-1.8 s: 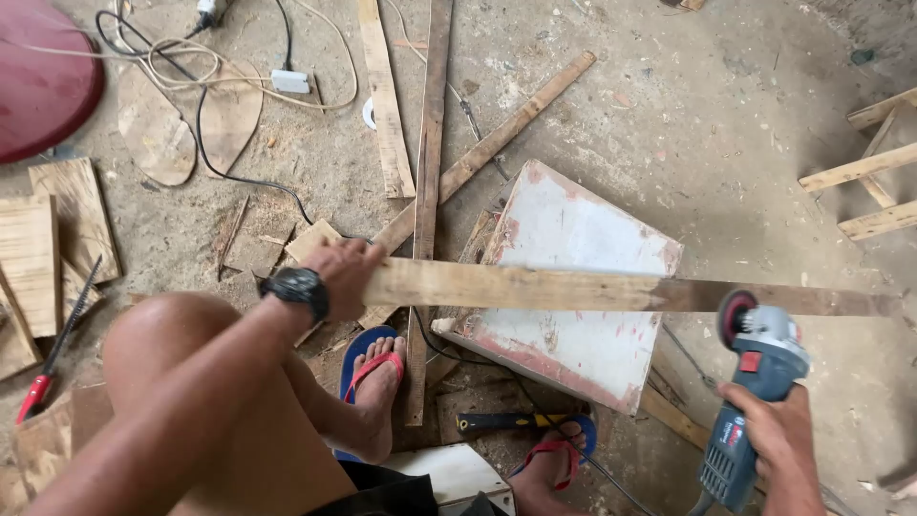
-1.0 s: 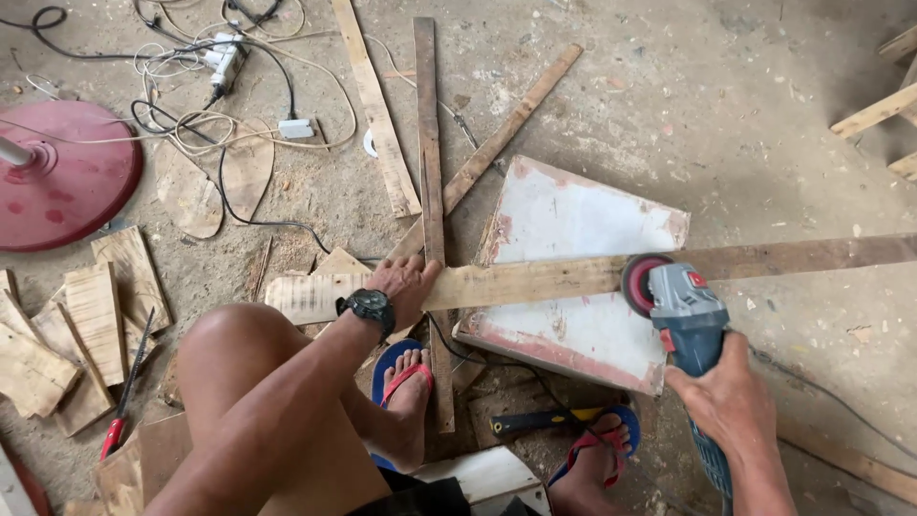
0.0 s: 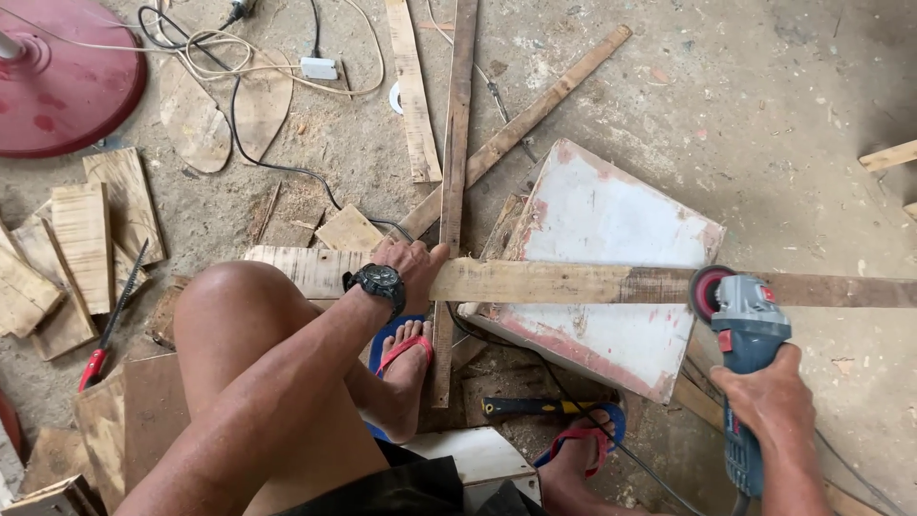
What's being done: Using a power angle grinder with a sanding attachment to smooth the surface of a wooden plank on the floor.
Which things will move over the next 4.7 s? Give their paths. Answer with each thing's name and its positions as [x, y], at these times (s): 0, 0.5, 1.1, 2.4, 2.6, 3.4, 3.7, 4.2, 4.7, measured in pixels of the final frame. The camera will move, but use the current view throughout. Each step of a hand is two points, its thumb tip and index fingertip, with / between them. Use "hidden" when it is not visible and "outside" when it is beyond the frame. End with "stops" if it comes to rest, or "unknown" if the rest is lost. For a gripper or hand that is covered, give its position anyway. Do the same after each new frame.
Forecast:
long wooden plank: [587, 282] [580, 283] [568, 284] stops
blue angle grinder with sanding disc: [747, 361] [695, 355] [664, 351] [722, 338] [672, 331] [684, 342] [741, 353] [691, 330] [726, 339]
right hand: [719, 373]/[767, 356] [671, 384]/[717, 346] [646, 388]/[686, 344] [694, 351]/[738, 328] [651, 358]/[694, 322] [663, 374]/[703, 337] [718, 370]/[763, 353] [665, 353]/[700, 332] [699, 353]/[740, 336]

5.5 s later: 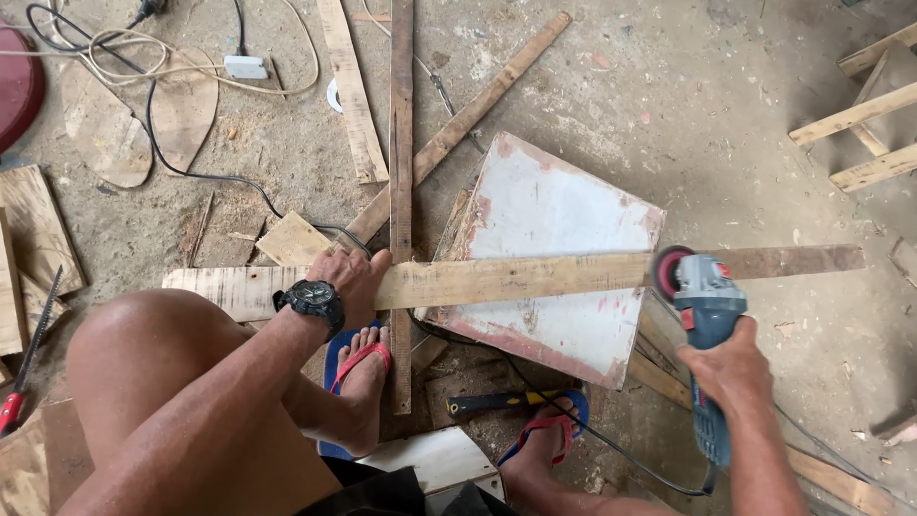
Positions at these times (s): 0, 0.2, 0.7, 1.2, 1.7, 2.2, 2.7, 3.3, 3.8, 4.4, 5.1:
long wooden plank: [516, 278] [511, 275] [516, 274] [518, 274] [520, 274] [521, 274] [517, 271] [460, 276] [454, 280] [388, 225] [369, 259]
blue angle grinder with sanding disc: [708, 335] [667, 338] [730, 340] [624, 324] [660, 321] [684, 315] [616, 310] [772, 374] [821, 461] [827, 445] [672, 356]
left hand: [369, 288]/[368, 268] [370, 289]/[366, 268] [373, 287]/[369, 267] [371, 287]/[367, 266] [366, 285]/[369, 268] [371, 291]/[368, 266] [364, 289]/[366, 267] [283, 312]/[293, 255] [399, 319]/[413, 250] [342, 245]/[344, 189] [349, 284]/[344, 236]
right hand: [686, 352]/[726, 328] [644, 366]/[684, 333] [703, 353]/[750, 333] [608, 347]/[638, 322] [638, 344]/[681, 310] [658, 335]/[701, 302] [599, 335]/[627, 307] [750, 363]/[781, 350] [843, 463]/[798, 426] [836, 445]/[815, 398] [642, 378]/[680, 355]

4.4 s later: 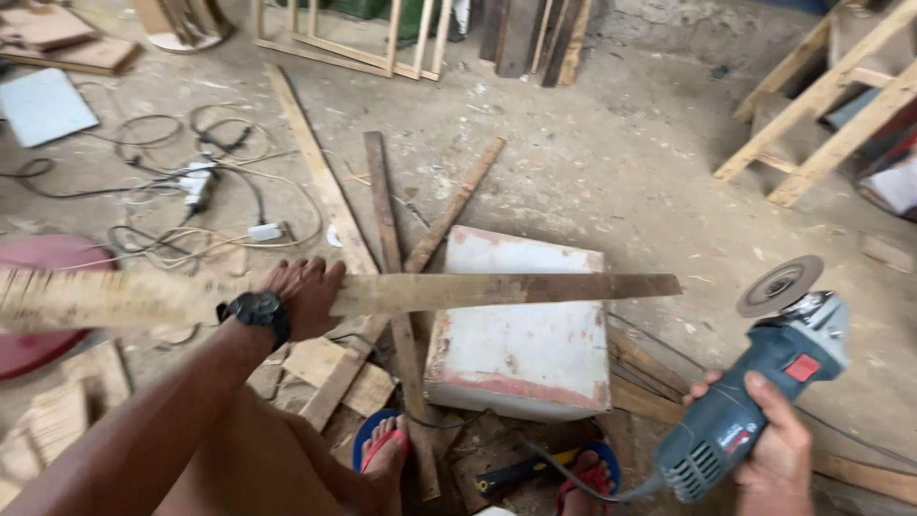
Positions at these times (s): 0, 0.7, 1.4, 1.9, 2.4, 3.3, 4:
long wooden plank: [370, 294] [362, 329] [376, 339] stops
blue angle grinder with sanding disc: [757, 390] [620, 351] [617, 328] [571, 333] [580, 331] [562, 316] [579, 303]
left hand: [336, 315]/[332, 273] [349, 352]/[340, 315] [346, 364]/[348, 336] stops
right hand: [754, 384]/[740, 356] [600, 374]/[629, 350] [594, 341]/[629, 328] [556, 354]/[584, 324] [562, 355]/[592, 328] [547, 341]/[575, 309] [560, 323]/[590, 295]

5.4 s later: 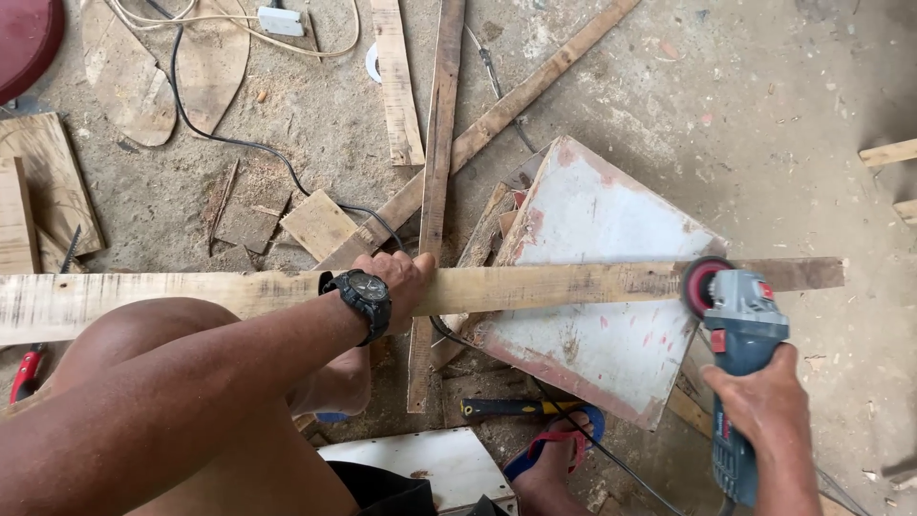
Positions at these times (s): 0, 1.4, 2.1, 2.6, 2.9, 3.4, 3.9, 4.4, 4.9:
blue angle grinder with sanding disc: [741, 361] [682, 351] [757, 349] [715, 352] [775, 365] [749, 359] [708, 360] [712, 358] [749, 363]
right hand: [709, 377]/[761, 357] [655, 375]/[702, 345] [726, 357]/[784, 349] [679, 365]/[728, 342] [740, 370]/[795, 364] [715, 373]/[764, 352] [678, 376]/[722, 355] [678, 375]/[725, 358] [718, 379]/[771, 365]

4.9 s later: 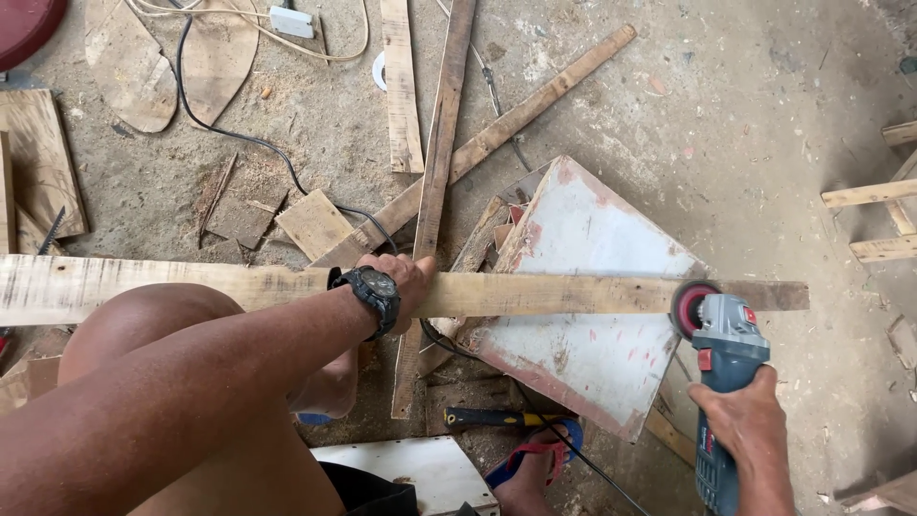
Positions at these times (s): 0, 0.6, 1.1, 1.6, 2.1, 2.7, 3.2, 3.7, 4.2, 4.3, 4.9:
long wooden plank: [433, 294] [429, 294] [429, 293] [419, 302] [432, 298] [393, 290] [349, 295] stops
blue angle grinder with sanding disc: [725, 377] [652, 354] [665, 358] [710, 390] [794, 461] [765, 437] [661, 388] [687, 386] [627, 371] [657, 376] [643, 371]
left hand: [394, 314]/[409, 282] [399, 314]/[413, 282] [394, 315]/[409, 281] [374, 326]/[383, 287] [400, 325]/[400, 290] [391, 337]/[403, 255] [354, 326]/[362, 276] [336, 311]/[343, 274] [333, 317]/[345, 278] stops
right hand: [696, 391]/[744, 379] [629, 379]/[667, 349] [638, 382]/[677, 362] [685, 399]/[724, 386] [778, 453]/[805, 444] [729, 440]/[767, 420] [634, 403]/[674, 386] [658, 393]/[702, 383] [609, 394]/[645, 357] [630, 393]/[674, 366] [617, 395]/[658, 364]

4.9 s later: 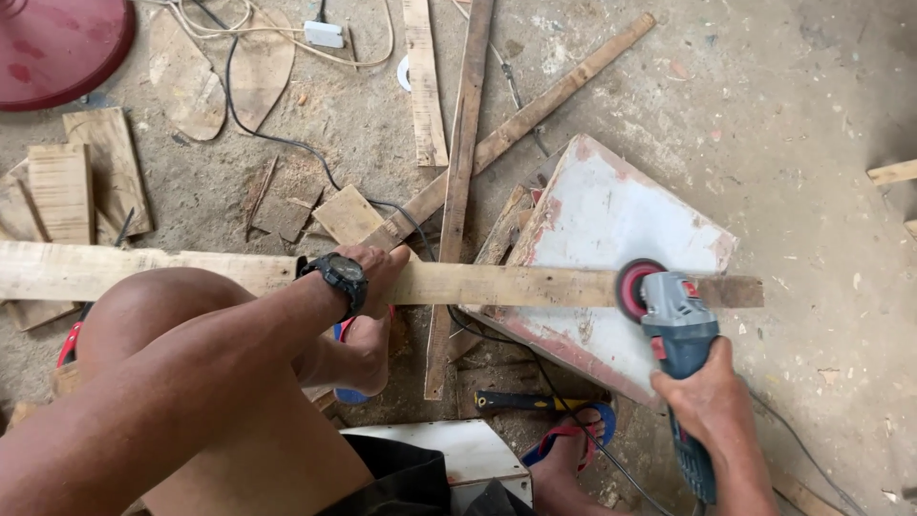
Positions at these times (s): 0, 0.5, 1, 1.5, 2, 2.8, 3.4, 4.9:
blue angle grinder with sanding disc: [682, 355] [753, 366] [761, 376] [749, 365] [792, 365] [808, 391] [777, 364] [768, 373]
right hand: [657, 379]/[698, 349] [723, 374]/[768, 359] [732, 383]/[776, 367] [725, 376]/[768, 357] [764, 368]/[819, 364] [780, 377]/[822, 383] [744, 365]/[791, 354] [736, 379]/[785, 359]

